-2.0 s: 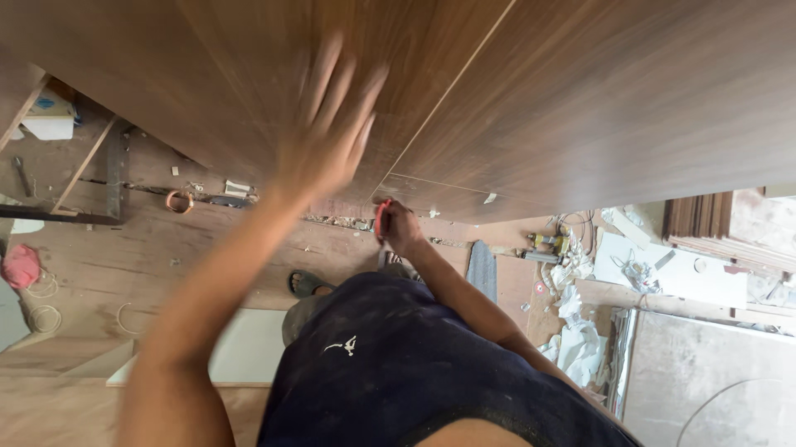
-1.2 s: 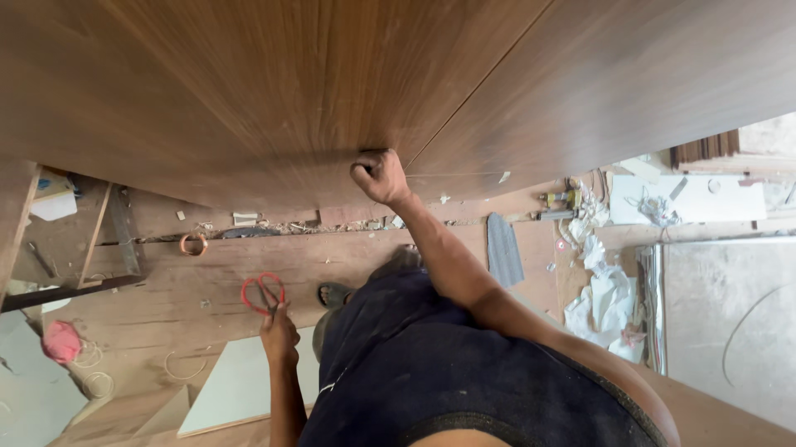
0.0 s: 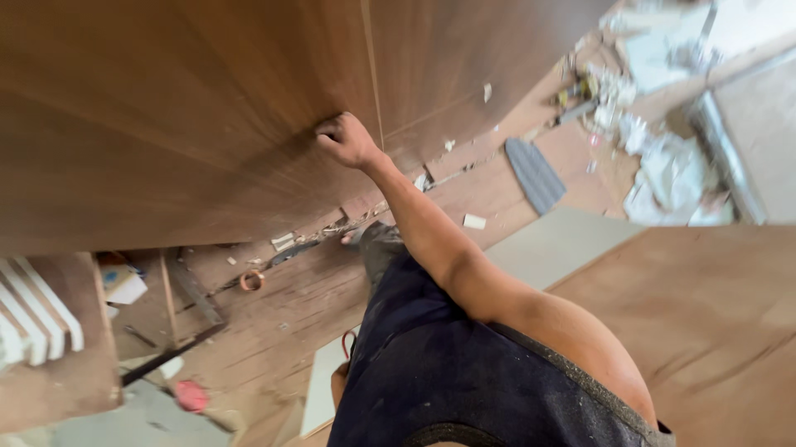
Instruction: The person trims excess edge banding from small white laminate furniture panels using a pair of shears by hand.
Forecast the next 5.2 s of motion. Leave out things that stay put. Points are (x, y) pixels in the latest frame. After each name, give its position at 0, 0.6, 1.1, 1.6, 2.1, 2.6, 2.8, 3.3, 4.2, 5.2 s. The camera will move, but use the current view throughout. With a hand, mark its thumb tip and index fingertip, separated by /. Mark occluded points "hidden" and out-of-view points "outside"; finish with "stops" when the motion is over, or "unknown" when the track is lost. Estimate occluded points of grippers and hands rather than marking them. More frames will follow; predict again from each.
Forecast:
red-handled shears: (348, 344) (354, 324) (342, 290) (357, 301) (390, 266) (344, 268) (347, 289) (338, 313) (147, 426) outside
left hand: (354, 345)/(356, 343) (328, 258)/(328, 252) (342, 297)/(340, 289) (356, 289)/(357, 281) (364, 265)/(369, 258) (311, 263)/(325, 266) (315, 274)/(331, 283) (330, 330)/(331, 317) (155, 409)/(169, 411) outside
right hand: (321, 137)/(333, 138) (320, 130)/(335, 136) (323, 126)/(338, 133) (355, 137)/(352, 150) (359, 129)/(355, 141) (353, 114)/(352, 134) (304, 189)/(314, 207) (302, 310)/(311, 317) (89, 446)/(118, 436) outside

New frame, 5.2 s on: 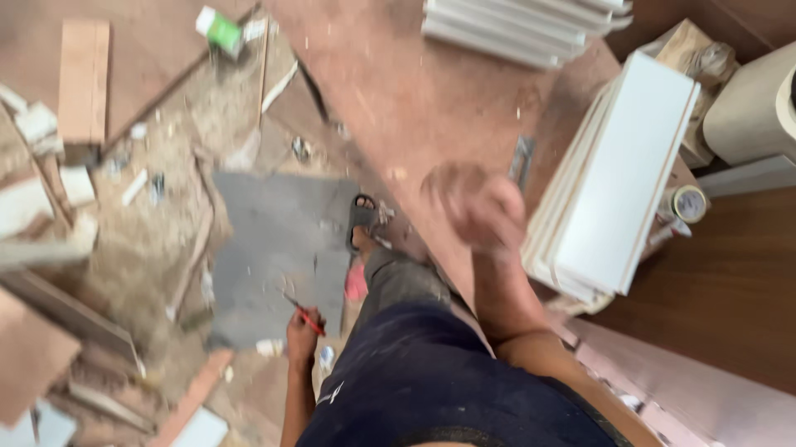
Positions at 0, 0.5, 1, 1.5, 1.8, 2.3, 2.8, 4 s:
red-handled shears: (306, 317) (227, 163) (237, 42) outside outside (252, 11) (250, 7) outside
small white laminate panel: (529, 10) outside outside outside outside outside outside outside
left hand: (315, 303)/(317, 307) (238, 158)/(239, 163) (249, 41)/(245, 45) outside outside/(251, 2) (253, 14)/(249, 11) (250, 10)/(241, 10) outside/(245, 2)
right hand: (498, 210)/(487, 226) outside outside outside (308, 9)/outside (295, 24)/(302, 2) stops

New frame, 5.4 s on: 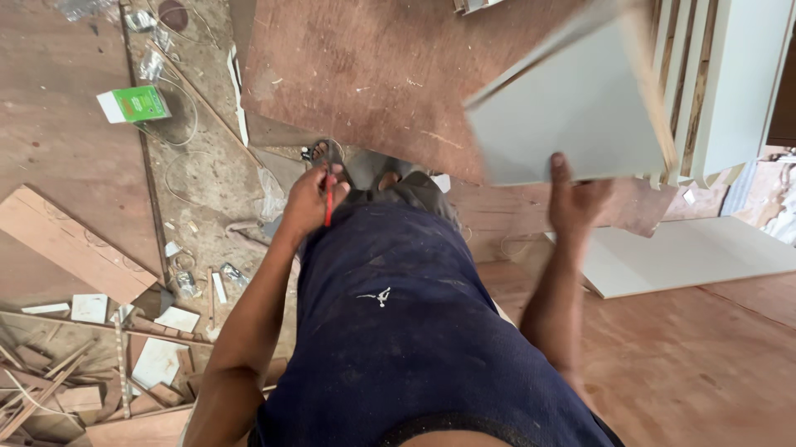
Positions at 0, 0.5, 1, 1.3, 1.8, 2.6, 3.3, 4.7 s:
red-handled shears: (330, 189) (366, 184) (386, 168) (385, 169) (386, 169) (388, 166) (388, 166) (294, 173)
small white laminate panel: (572, 109) (468, 151) (468, 150) (467, 150) (469, 148) (469, 148) (469, 148) (532, 141)
left hand: (346, 188)/(336, 170) (382, 188)/(364, 182) (400, 172)/(379, 171) (397, 177)/(377, 178) (393, 173)/(378, 182) (402, 170)/(375, 174) (398, 168)/(378, 175) (309, 169)/(310, 174)
right hand: (555, 152)/(580, 143) (455, 150)/(444, 127) (455, 159)/(442, 135) (454, 157)/(443, 134) (457, 156)/(443, 134) (455, 158)/(442, 134) (457, 157)/(444, 134) (567, 148)/(569, 151)

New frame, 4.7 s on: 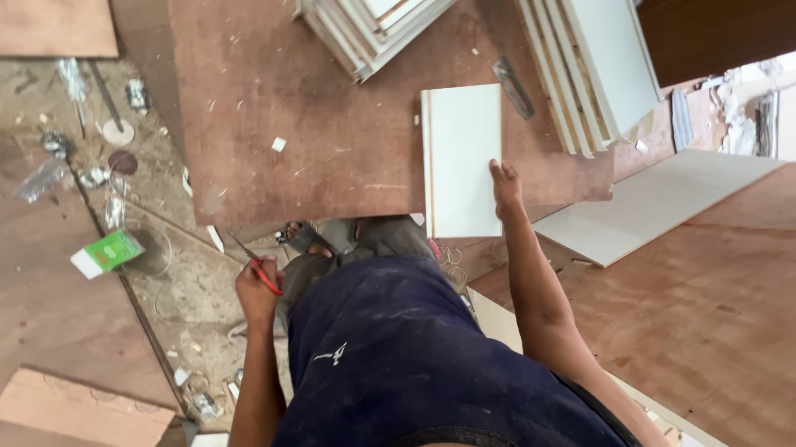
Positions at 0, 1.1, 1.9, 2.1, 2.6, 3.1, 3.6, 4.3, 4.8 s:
red-handled shears: (257, 267) (349, 218) (294, 236) (286, 227) (285, 213) stops
small white laminate panel: (463, 159) (493, 112) stops
small white laminate panel: (388, 6) hidden (436, 89) (378, 155) (363, 165) (362, 162) (359, 160) (351, 165) (350, 166)
left hand: (270, 258)/(273, 262) (359, 212)/(340, 215) (304, 230)/(292, 226) (298, 225)/(285, 224) (296, 216)/(285, 223) (294, 214)/(291, 228) (291, 219)/(278, 214) (296, 219)/(285, 232) (293, 222)/(284, 235)

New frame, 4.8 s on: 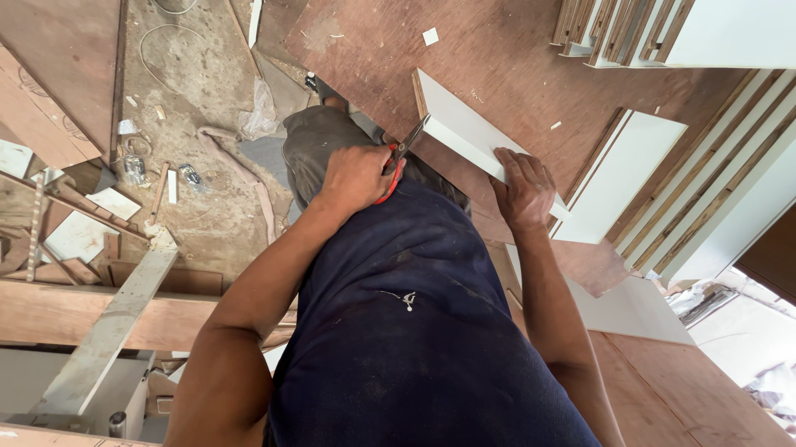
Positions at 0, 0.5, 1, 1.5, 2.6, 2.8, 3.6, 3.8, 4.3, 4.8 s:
red-handled shears: (400, 155) (386, 176) (323, 161) (452, 178) (447, 205) (375, 143) (324, 144) (325, 160) (348, 175) (350, 168)
small white laminate panel: (483, 139) (485, 139) (649, 83) (622, 46) (668, 120) (636, 163) (639, 218) (648, 218) (634, 189) (638, 177)
left hand: (403, 164)/(383, 166) (394, 159)/(384, 158) (346, 151)/(331, 121) (462, 197)/(454, 147) (471, 189)/(440, 201) (404, 120)/(396, 104) (350, 142)/(336, 133) (350, 155)/(338, 148) (371, 172)/(357, 165) (369, 167)/(352, 158)
right hand: (488, 174)/(501, 150) (490, 173)/(501, 146) (625, 159)/(620, 138) (637, 182)/(628, 172) (663, 240)/(650, 233) (645, 248)/(646, 228) (676, 247)/(703, 235) (662, 237)/(687, 228) (613, 191)/(630, 169) outside

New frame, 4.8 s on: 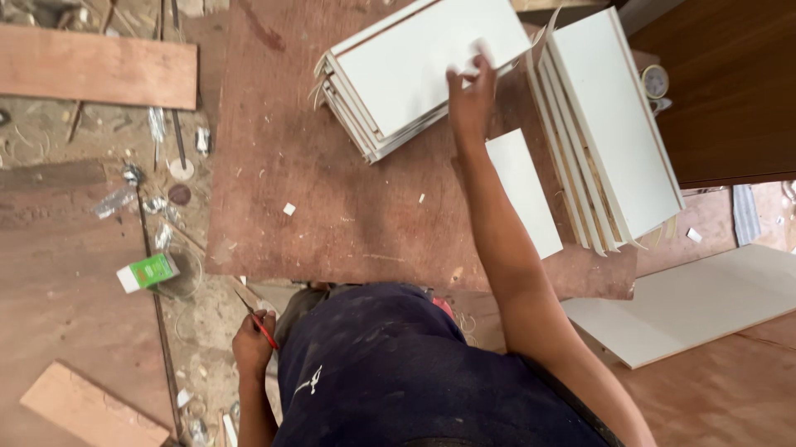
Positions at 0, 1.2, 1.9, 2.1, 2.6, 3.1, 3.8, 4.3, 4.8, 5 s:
red-handled shears: (259, 323) (247, 321) (249, 340) (253, 331) (249, 293) (249, 298) (253, 295) (254, 296) (234, 276) (246, 276)
small white laminate panel: (425, 60) (416, 64) (289, 243) (296, 257) (283, 255) (264, 251) (277, 248) (280, 249) (278, 250) (302, 250)
white edge banding strip offcut: hidden hidden hidden hidden hidden hidden hidden (229, 283) (182, 234) (182, 234)
left hand: (269, 313)/(261, 314) (259, 312)/(247, 309) (255, 338)/(245, 317) (262, 334)/(254, 320) (256, 296)/(246, 294) (259, 302)/(248, 296) (258, 302)/(251, 304) (258, 294)/(251, 313) (232, 260)/(255, 263) (245, 267)/(264, 272)
right hand: (453, 78)/(476, 61) (454, 67)/(458, 69) (333, 244)/(337, 220) (325, 260)/(313, 243) (317, 266)/(300, 249) (293, 264)/(272, 246) (313, 263)/(297, 248) (317, 265)/(300, 249) (330, 280)/(343, 286) (367, 244)/(360, 248)

